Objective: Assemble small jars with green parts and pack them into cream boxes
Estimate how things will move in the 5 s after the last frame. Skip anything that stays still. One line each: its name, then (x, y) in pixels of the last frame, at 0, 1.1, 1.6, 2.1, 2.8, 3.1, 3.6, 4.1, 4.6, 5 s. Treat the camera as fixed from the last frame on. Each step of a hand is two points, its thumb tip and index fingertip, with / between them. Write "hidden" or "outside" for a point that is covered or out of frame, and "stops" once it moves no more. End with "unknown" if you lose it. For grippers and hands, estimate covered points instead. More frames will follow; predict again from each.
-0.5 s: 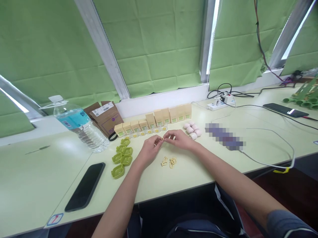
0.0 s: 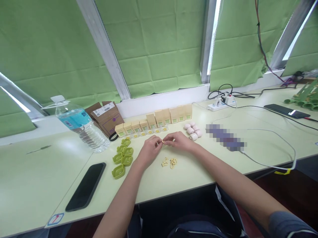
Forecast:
green plastic cap: (128, 152) hidden (149, 129) (154, 136) (162, 138) stops
small yellow plastic clip: (163, 141) (164, 143) (165, 141) (165, 139) (165, 137) (167, 135) (165, 138) hidden hidden hidden
left hand: (162, 143)/(163, 145) (133, 151)/(130, 152) (150, 133)/(150, 133) (158, 138)/(156, 128) (165, 142)/(167, 130) (164, 141)/(167, 132) (164, 142)/(167, 133) (165, 142)/(169, 134) stops
right hand: (164, 143)/(163, 143) (165, 144)/(165, 145) (166, 142)/(166, 143) (167, 139)/(167, 140) (166, 139)/(166, 139) (166, 138)/(165, 136) (167, 139)/(164, 137) (168, 139)/(166, 139) stops

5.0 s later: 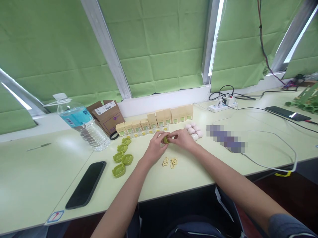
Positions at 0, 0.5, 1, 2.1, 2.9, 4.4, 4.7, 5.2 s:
left hand: (166, 143)/(171, 134) (166, 144)/(171, 134) (165, 141)/(168, 132) (165, 139)/(166, 133) (165, 139)/(166, 136) stops
right hand: (168, 139)/(167, 141) (167, 139)/(165, 140) (168, 137)/(165, 137) (165, 139)/(167, 134) (167, 139)/(167, 136) stops

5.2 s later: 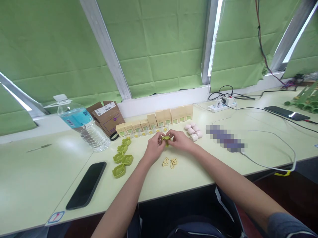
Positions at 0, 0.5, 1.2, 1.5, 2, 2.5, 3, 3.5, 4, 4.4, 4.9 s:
pale pink rounded insert: (194, 138) (194, 138) (194, 138) (191, 137) (178, 135) (170, 133) (168, 137) stops
right hand: (168, 141)/(166, 139) (170, 139)/(167, 134) (187, 130)/(186, 130) (193, 141)/(189, 135) (179, 138)/(178, 134) (171, 130)/(171, 129) (168, 136)/(169, 134) (168, 138)/(169, 133) (167, 138)/(167, 134) (167, 139)/(164, 135) (166, 140)/(164, 136)

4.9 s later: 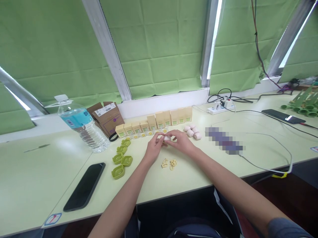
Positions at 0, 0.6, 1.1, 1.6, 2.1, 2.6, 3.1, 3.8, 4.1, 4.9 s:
left hand: (165, 137)/(165, 136) (164, 136)/(164, 136) (164, 137)/(164, 137) (164, 136)/(165, 135) (164, 137)/(166, 135) (163, 136)/(165, 134) (163, 142)/(164, 133) stops
right hand: (166, 141)/(164, 137) (165, 141)/(164, 138) (166, 142)/(163, 139) (166, 140)/(163, 134) (166, 140)/(164, 136) (166, 136)/(167, 135) (170, 132)/(167, 132) (173, 138)/(168, 131) (170, 133)/(166, 127) (172, 140)/(171, 139)

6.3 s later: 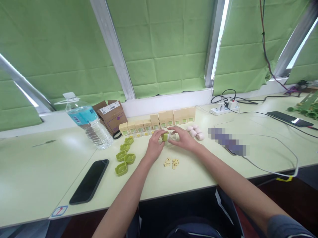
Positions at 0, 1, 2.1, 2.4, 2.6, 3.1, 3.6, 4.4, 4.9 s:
small clear jar with yellow centre: (170, 136) (170, 137) (170, 135) (169, 136) (169, 138) (170, 139) (169, 139) (167, 141) (167, 142)
left hand: (163, 141)/(168, 133) (165, 142)/(170, 133) (170, 140)/(166, 131) (168, 140)/(166, 131) (169, 141)/(167, 132) (172, 143)/(168, 133) (171, 142)/(168, 131) (168, 140)/(166, 136) (168, 141)/(167, 137)
right hand: (170, 141)/(167, 129) (169, 136)/(168, 130) (169, 139)/(167, 130) (168, 142)/(166, 129) (168, 142)/(167, 131) (169, 143)/(169, 134) (168, 142)/(169, 132) (168, 141)/(167, 136) (170, 140)/(168, 136)

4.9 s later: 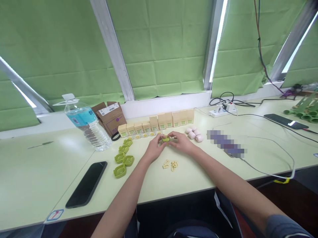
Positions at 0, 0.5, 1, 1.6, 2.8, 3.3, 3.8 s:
green plastic cap: (120, 171) (120, 171) (120, 171) (121, 170) (159, 137) (164, 135) (167, 136)
small yellow plastic clip: hidden hidden hidden (162, 154) (165, 137) (166, 136) hidden
left hand: (167, 143)/(166, 139) (159, 138)/(161, 137) (154, 140)/(154, 141) (120, 166)/(116, 165) (159, 137)/(161, 132) (164, 137)/(163, 130) (166, 139)/(165, 132)
right hand: (169, 142)/(167, 138) (164, 161)/(164, 160) (161, 171)/(162, 169) (163, 154)/(163, 156) (168, 139)/(167, 139) stops

